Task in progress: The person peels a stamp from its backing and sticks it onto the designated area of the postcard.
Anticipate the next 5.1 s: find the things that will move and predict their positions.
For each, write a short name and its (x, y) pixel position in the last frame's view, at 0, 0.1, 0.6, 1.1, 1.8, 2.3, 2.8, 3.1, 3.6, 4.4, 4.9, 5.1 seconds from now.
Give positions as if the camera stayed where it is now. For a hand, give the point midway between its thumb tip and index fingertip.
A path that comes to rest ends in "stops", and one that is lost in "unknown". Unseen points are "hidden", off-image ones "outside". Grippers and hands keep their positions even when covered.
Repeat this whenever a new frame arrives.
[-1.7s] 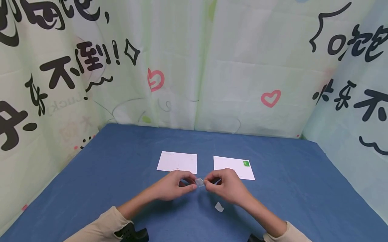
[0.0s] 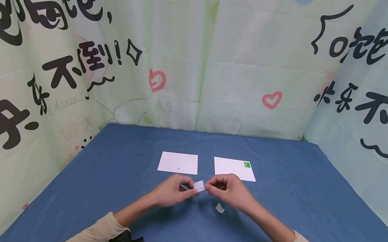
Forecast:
green postage stamp with white back: (199, 186) (198, 186) (197, 191) (198, 194) (198, 196) (198, 198) (199, 197) (199, 196) (196, 193) (196, 192) (196, 195) (197, 196)
small white backing paper: (199, 186) (199, 186) (198, 191) (199, 194) (199, 196) (199, 198) (200, 197) (203, 194) (210, 192) (207, 204) stops
left hand: (202, 193) (201, 193) (202, 197) (206, 200) (205, 203) (205, 204) (204, 204) (202, 203) (199, 200) (199, 199) (201, 202) (202, 203)
right hand: (210, 186) (209, 186) (206, 191) (205, 195) (204, 198) (205, 199) (207, 197) (211, 195) (217, 193) (214, 195) (207, 198) (205, 200)

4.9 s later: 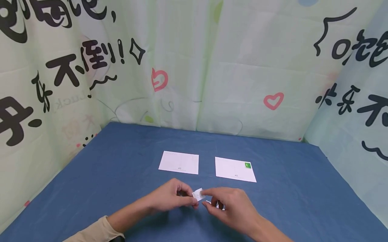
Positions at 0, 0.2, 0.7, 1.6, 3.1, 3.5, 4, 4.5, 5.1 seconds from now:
green postage stamp with white back: (198, 194) (198, 195) (197, 198) (201, 186) (201, 165) (201, 161) (199, 158) (198, 156) (195, 156)
left hand: (202, 202) (203, 202) (203, 203) (202, 192) (182, 165) (179, 159) (176, 154) (175, 155) (175, 157)
right hand: (208, 198) (206, 200) (206, 199) (209, 188) (209, 170) (208, 165) (206, 161) (204, 159) (202, 159)

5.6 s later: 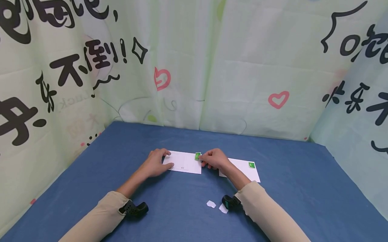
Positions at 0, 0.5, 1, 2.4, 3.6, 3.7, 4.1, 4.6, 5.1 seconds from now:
right hand: (205, 159) (205, 161) (205, 161) (206, 157) (198, 163) (198, 163) (199, 163) (199, 166) (200, 166)

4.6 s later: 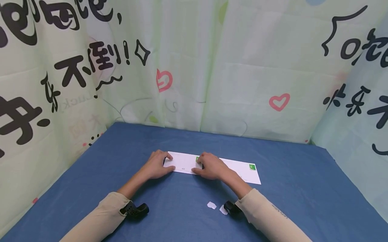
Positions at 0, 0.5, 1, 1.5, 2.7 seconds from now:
right hand: (200, 167) (201, 168) (205, 155) (209, 152) (212, 176)

